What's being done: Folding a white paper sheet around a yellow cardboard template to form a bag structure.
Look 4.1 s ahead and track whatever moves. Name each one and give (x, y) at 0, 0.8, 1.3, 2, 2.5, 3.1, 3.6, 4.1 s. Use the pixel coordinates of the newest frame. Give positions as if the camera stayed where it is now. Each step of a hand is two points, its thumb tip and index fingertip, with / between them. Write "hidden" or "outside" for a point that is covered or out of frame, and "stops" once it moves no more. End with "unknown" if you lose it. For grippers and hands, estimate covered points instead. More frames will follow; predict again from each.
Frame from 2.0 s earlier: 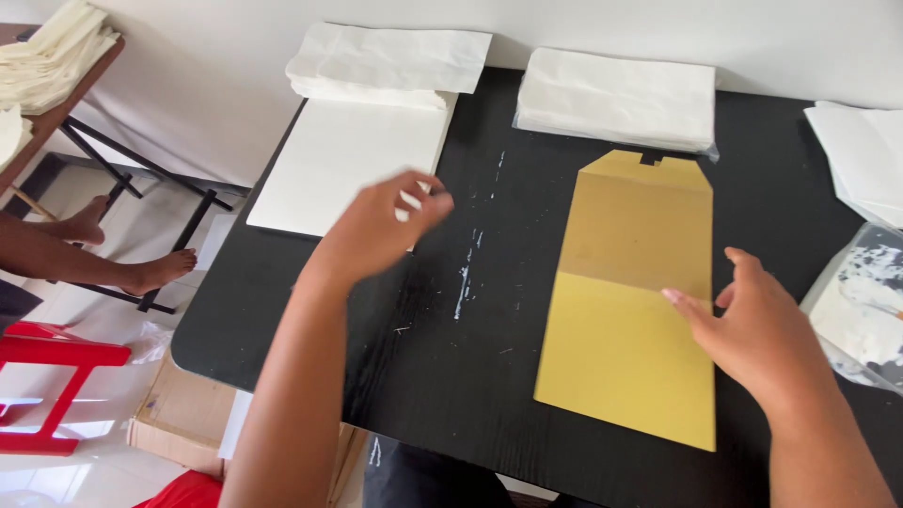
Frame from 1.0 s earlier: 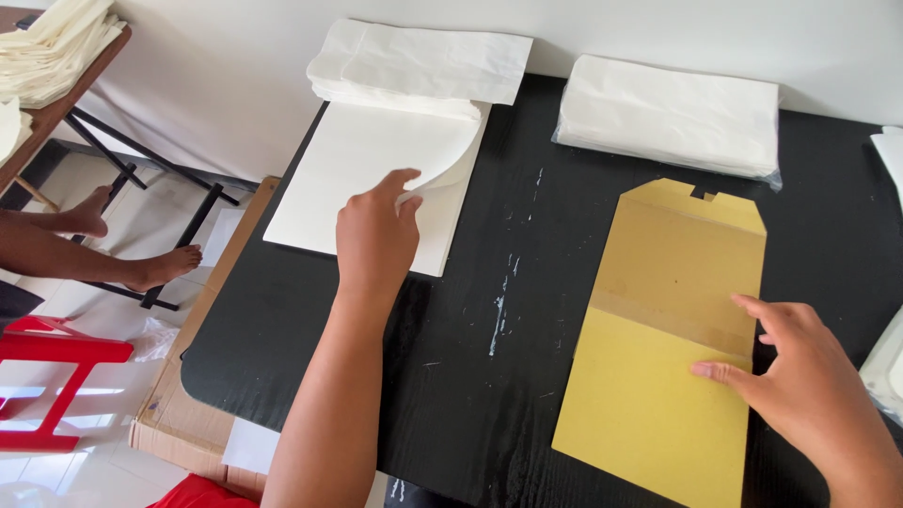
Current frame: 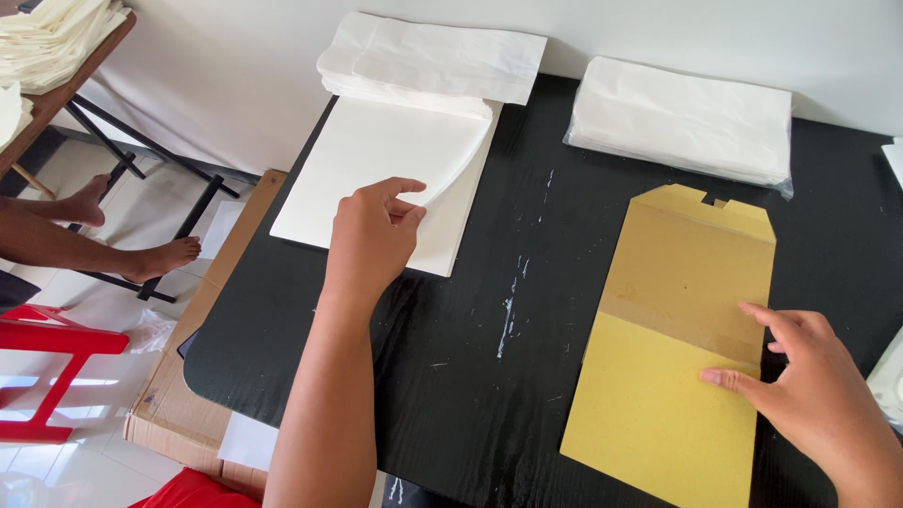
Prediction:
white paper sheet: (388, 159) (387, 160) (369, 159) (416, 169) (427, 165) (424, 148) (449, 146) (547, 132)
stack of creased white paper bags: (430, 62) (430, 62) (430, 62) (430, 62) (442, 49) (437, 34) (439, 49) (470, 88)
left hand: (415, 214)/(424, 191) (410, 197)/(417, 180) (421, 189)/(397, 160) (431, 116)/(424, 31) (440, 96)/(451, 111) (393, 47)/(431, 50) (426, 107)/(437, 54) (262, 247)/(422, 113)
right hand: (707, 377)/(742, 306) (706, 376)/(748, 306) (489, 234)/(487, 168) (471, 195)/(455, 193) (461, 188)/(453, 186) (472, 176)/(457, 182) (501, 146)/(528, 130) (772, 19)/(775, 51)

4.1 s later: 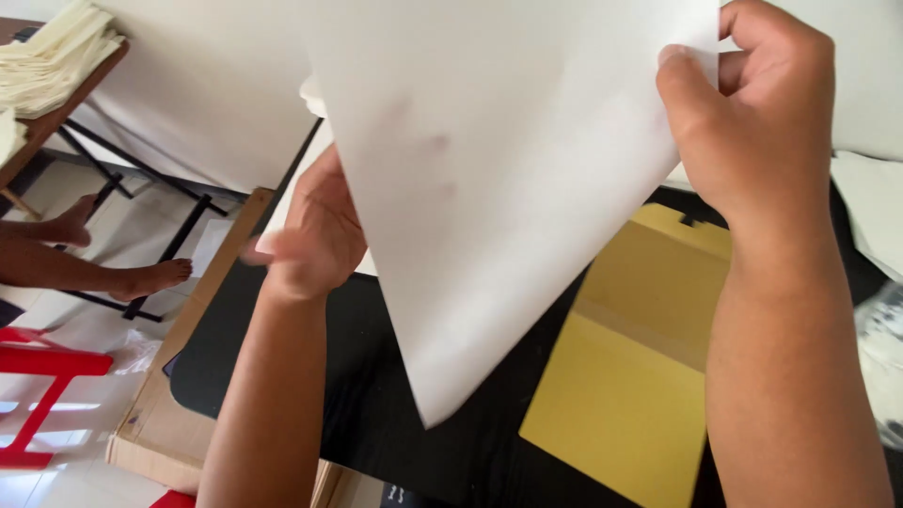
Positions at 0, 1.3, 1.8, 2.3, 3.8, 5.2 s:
yellow cardboard template: (642, 346) (642, 346) (642, 346) (642, 346) outside (603, 355)
white paper sheet: (494, 155) (570, 214) (605, 248) (675, 262) (607, 275) (621, 267)
left hand: (249, 256)/(390, 139) (488, 226)/(474, 214) (520, 246)/(482, 212) (604, 263)/(561, 213) outside outside/(623, 464)
right hand: (681, 60)/(684, 86) (749, 251)/(697, 251) (679, 283)/(688, 267) (755, 262)/(760, 255) (749, 283)/(753, 274) (714, 282)/(710, 248)

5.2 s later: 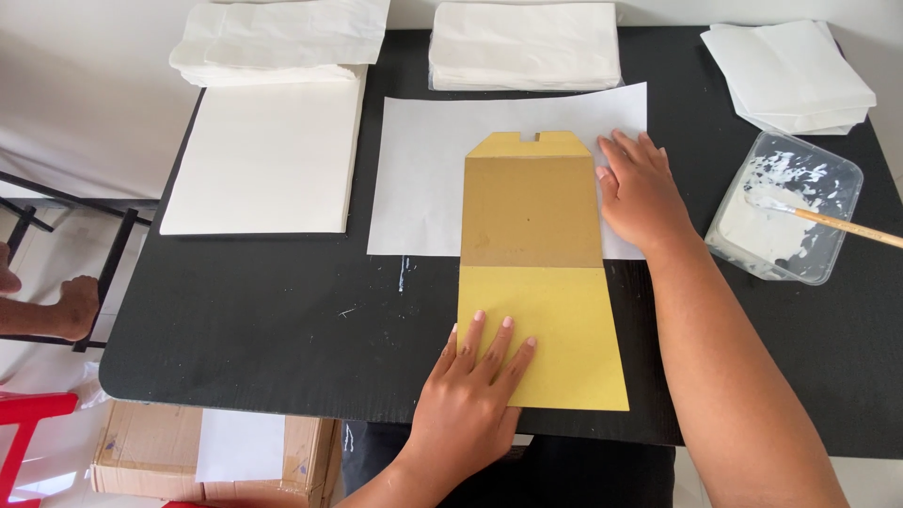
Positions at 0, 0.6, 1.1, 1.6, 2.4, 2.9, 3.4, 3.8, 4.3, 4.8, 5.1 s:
left hand: (501, 398)/(533, 344) (543, 319)/(549, 234) (520, 278)/(519, 199) (524, 280)/(519, 209) (481, 304)/(481, 192) (482, 303)/(480, 189) (481, 303)/(482, 193) stops
right hand: (607, 170)/(602, 140) (589, 167)/(593, 139) (580, 175)/(589, 142) (578, 178)/(587, 145) (566, 206)/(567, 158) (572, 197)/(569, 155) (570, 199)/(565, 167) (576, 189)/(574, 154) (576, 196)/(573, 150) stops

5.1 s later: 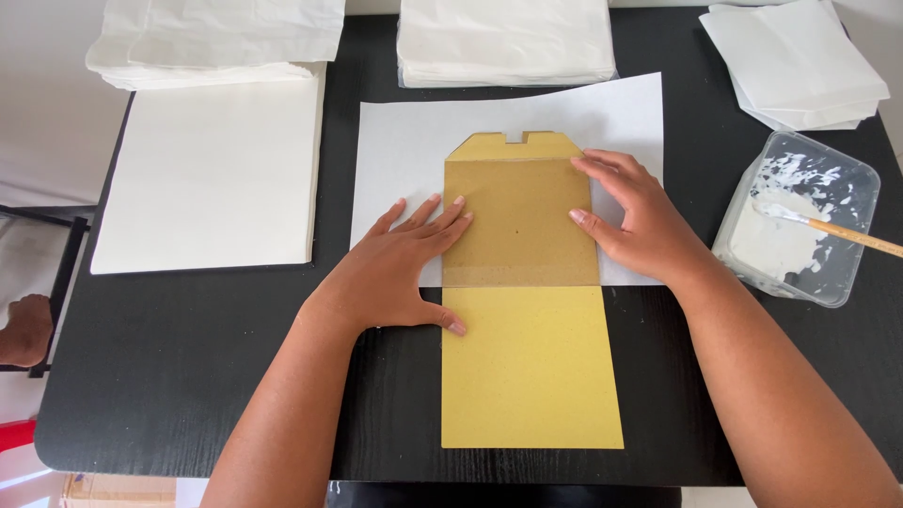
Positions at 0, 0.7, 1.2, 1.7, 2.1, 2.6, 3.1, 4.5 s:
white paper sheet: (508, 188) (508, 188) (507, 192) (491, 194) stops
left hand: (477, 344)/(472, 216) (522, 328)/(513, 235) (525, 330)/(514, 235) (522, 279)/(502, 200) (519, 214)/(508, 154) (522, 212)/(508, 159) (518, 203)/(507, 157) (543, 240)/(571, 217)
right hand: (580, 214)/(572, 163) (599, 183)/(608, 144) (625, 169)/(644, 148) (581, 194)/(580, 197) (566, 214)/(559, 183) (528, 248)/(524, 201) (514, 267)/(523, 207) (580, 319)/(592, 237)

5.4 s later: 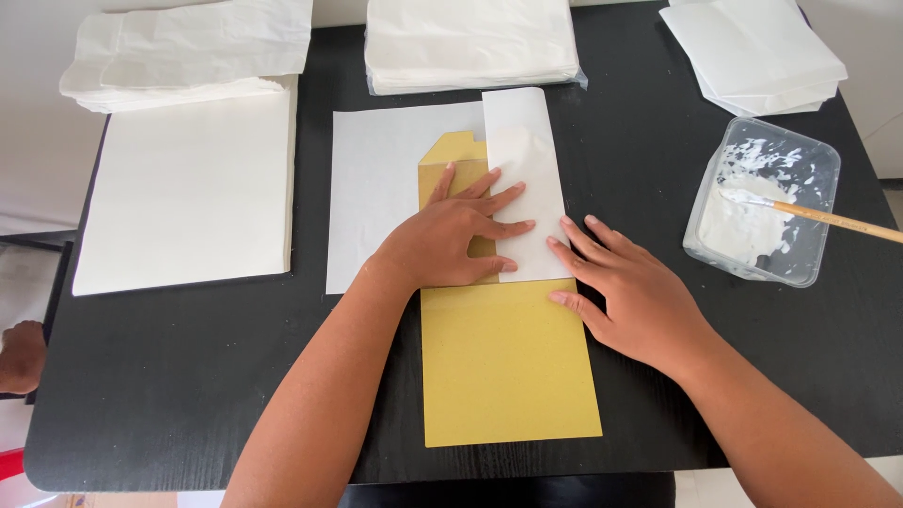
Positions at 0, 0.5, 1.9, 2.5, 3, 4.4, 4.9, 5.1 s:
left hand: (524, 269)/(533, 228) (531, 269)/(527, 228) (551, 250)/(564, 199) (546, 309)/(551, 257) (543, 306)/(550, 262) stops
right hand: (559, 298)/(551, 247) (546, 325)/(550, 270) (547, 320)/(548, 267) (580, 276)/(556, 255) (561, 235)/(545, 203) (544, 137)/(545, 116) (534, 182)/(543, 146) (564, 288)/(540, 241)

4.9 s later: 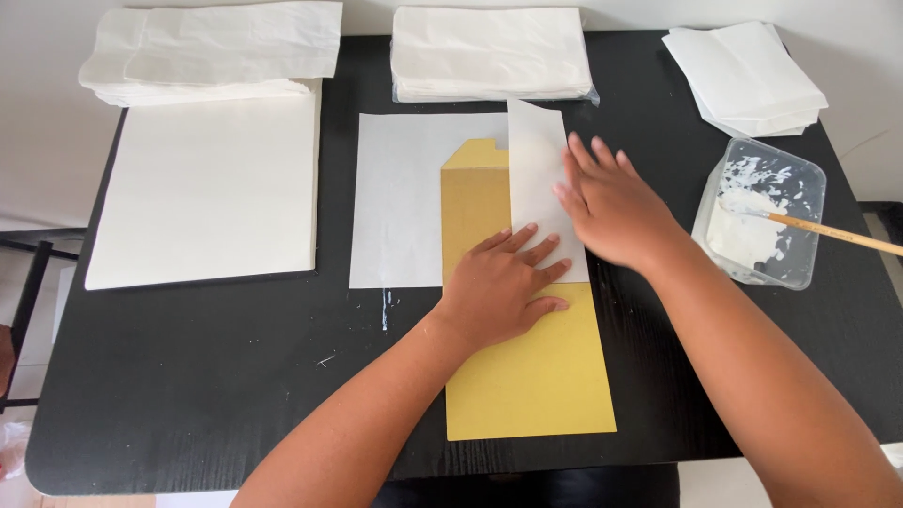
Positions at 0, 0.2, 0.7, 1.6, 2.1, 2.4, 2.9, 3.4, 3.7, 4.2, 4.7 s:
left hand: (568, 302)/(567, 267) (567, 302)/(568, 265) (559, 296)/(562, 249) (600, 193)/(585, 152) (594, 160)/(570, 115) (584, 227)/(594, 178) (550, 320)/(547, 277) (546, 321)/(544, 277) (543, 317)/(543, 274) (401, 196)/(380, 188) (370, 197)/(350, 183)
right hand: (560, 188)/(564, 156) (589, 289)/(563, 244) (586, 295)/(577, 264) (582, 305)/(578, 264) (585, 304)/(578, 263) (585, 305)/(580, 264) (583, 308)/(572, 268) (552, 270)/(550, 216) (530, 219)/(531, 173) (509, 222)/(516, 184) (509, 220)/(516, 185)

